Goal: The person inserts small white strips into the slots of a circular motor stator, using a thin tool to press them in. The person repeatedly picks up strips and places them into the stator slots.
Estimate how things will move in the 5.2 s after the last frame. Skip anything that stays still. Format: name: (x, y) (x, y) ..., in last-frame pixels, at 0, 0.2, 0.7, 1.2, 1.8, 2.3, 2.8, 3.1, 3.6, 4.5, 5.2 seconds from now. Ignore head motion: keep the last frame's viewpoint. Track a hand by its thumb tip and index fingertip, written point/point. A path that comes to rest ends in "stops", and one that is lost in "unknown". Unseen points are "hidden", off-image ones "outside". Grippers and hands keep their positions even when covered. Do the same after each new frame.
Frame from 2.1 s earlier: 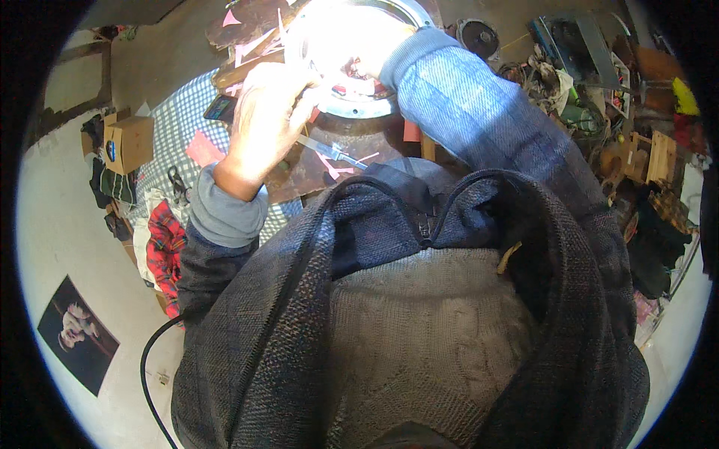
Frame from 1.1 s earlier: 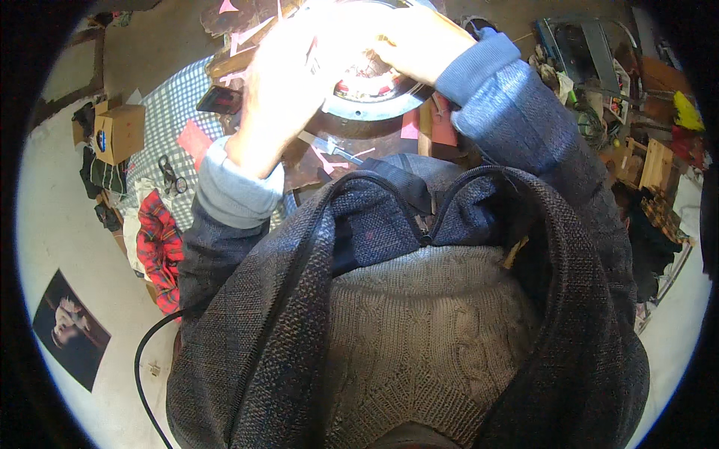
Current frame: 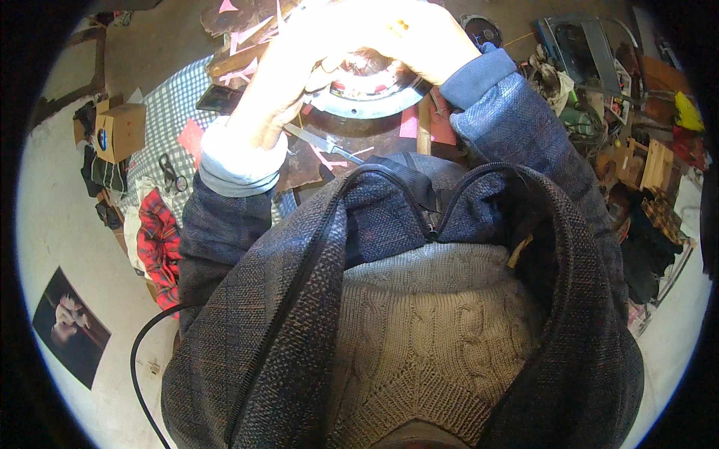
left hand: (298, 90)/(300, 57) (275, 122)/(281, 87) (294, 79)/(297, 58) (323, 44)/(326, 52) (326, 56)/(328, 59) (335, 89)/(331, 76) (332, 89)/(335, 66) (318, 78)/(316, 52) (319, 76)/(307, 39) (323, 66)/(309, 36) (342, 61)/(330, 43)
right hand: (356, 29)/(332, 3) (356, 31)/(332, 3) (389, 56)/(386, 42) (378, 57)/(373, 47) (364, 64)/(358, 55) (341, 48)/(330, 32) (310, 47)/(294, 35) (311, 45)/(302, 35) (311, 48)/(300, 44) (314, 45)/(299, 40) (351, 38)/(345, 28)

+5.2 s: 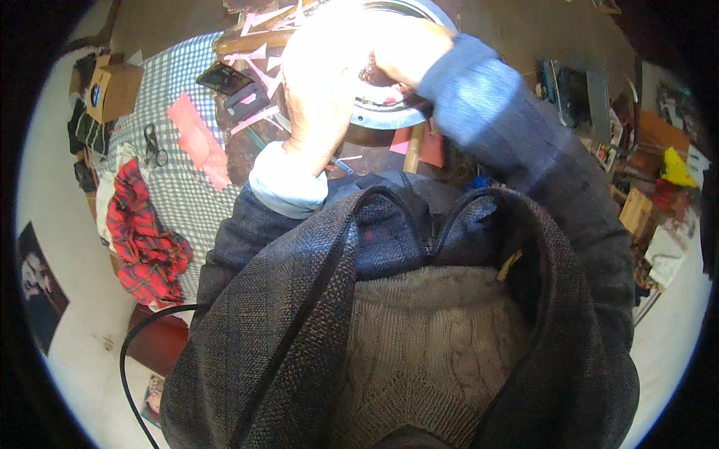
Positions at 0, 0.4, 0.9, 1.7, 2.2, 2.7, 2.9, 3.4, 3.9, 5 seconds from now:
circular motor stator: (382, 58) (372, 57) (365, 63) (374, 60) (373, 60) (375, 60) (373, 60) (370, 63) (372, 61) (380, 61)
left hand: (358, 66)/(352, 45) (363, 63)/(357, 48) (360, 77)/(339, 50) (362, 79)/(353, 54) (359, 80)/(350, 60) (364, 81)/(353, 53) (362, 81)/(353, 52) (366, 81)/(347, 57) (303, 95)/(262, 72) (273, 103)/(258, 83)
right hand: (372, 46)/(368, 34) (359, 17)/(345, 10) (308, 35)/(287, 29) (329, 28)/(327, 25) (333, 25)/(325, 24) (359, 14)/(340, 11) (357, 11)/(340, 9) (314, 40)/(301, 41) (357, 16)/(339, 14) (341, 74)/(343, 50)

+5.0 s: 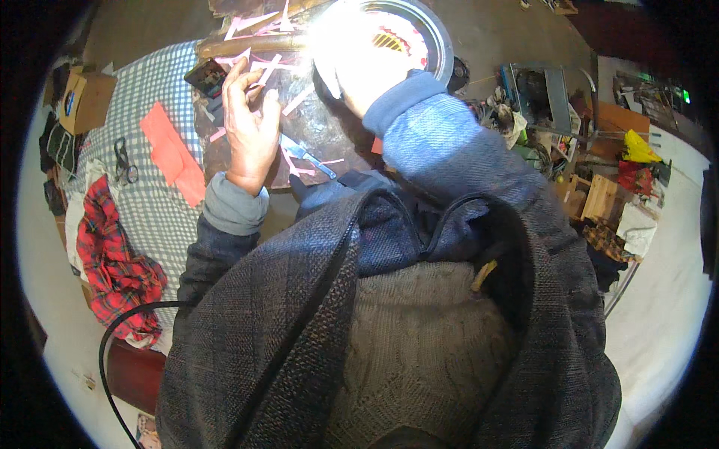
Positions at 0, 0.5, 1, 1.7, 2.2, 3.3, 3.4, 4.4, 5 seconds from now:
white strip: hidden hidden hidden hidden hidden (314, 40) (314, 39) (323, 67) hidden
left hand: (273, 94)/(261, 73) (277, 64)/(264, 40) (274, 59)/(263, 37) (262, 58)/(252, 39) (351, 19)/outside (299, 33)/(298, 28) (302, 31)/(301, 25) (311, 75)/(311, 71) (344, 44)/(339, 24)
right hand: (346, 66)/(346, 46) (343, 74)/(347, 55) (328, 77)/(336, 62) (333, 63)/(342, 42) (370, 65)/(373, 45) (332, 41)/(329, 17) (334, 43)/(331, 20) (328, 41)/(330, 26) (335, 51)/(339, 34)

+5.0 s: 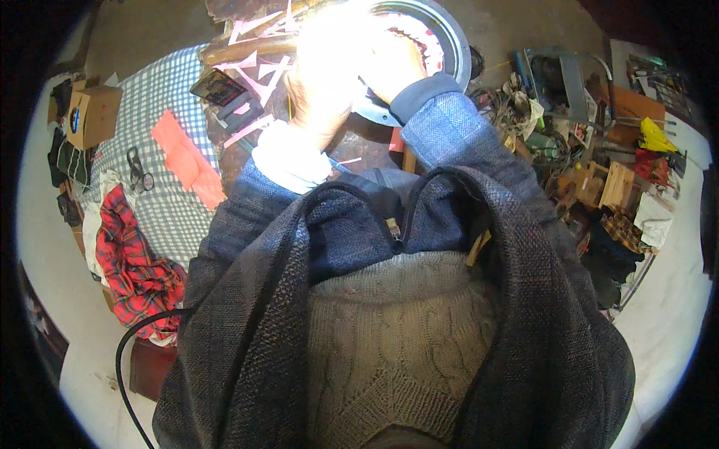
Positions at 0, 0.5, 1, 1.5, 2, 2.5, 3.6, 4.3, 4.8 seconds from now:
white strip: hidden hidden (315, 27) (332, 46) (336, 59) (371, 114) (376, 111) (384, 80) (383, 93)
left hand: (354, 50)/(347, 29) (352, 21)/(356, 5) (254, 13)/(272, 15) (302, 14)/(301, 15) (329, 50)/(310, 31) (324, 64)/(324, 61) (336, 45)/(333, 55) (362, 48)/(363, 47) (365, 33)/(359, 52)
right hand: (345, 55)/(347, 36) (360, 46)/(367, 33) (453, 69)/(446, 75) (440, 78)/(437, 76) (349, 68)/(329, 49) (392, 84)/(370, 70) (395, 81)/(381, 77) (413, 47)/(403, 22) (418, 61)/(433, 34)

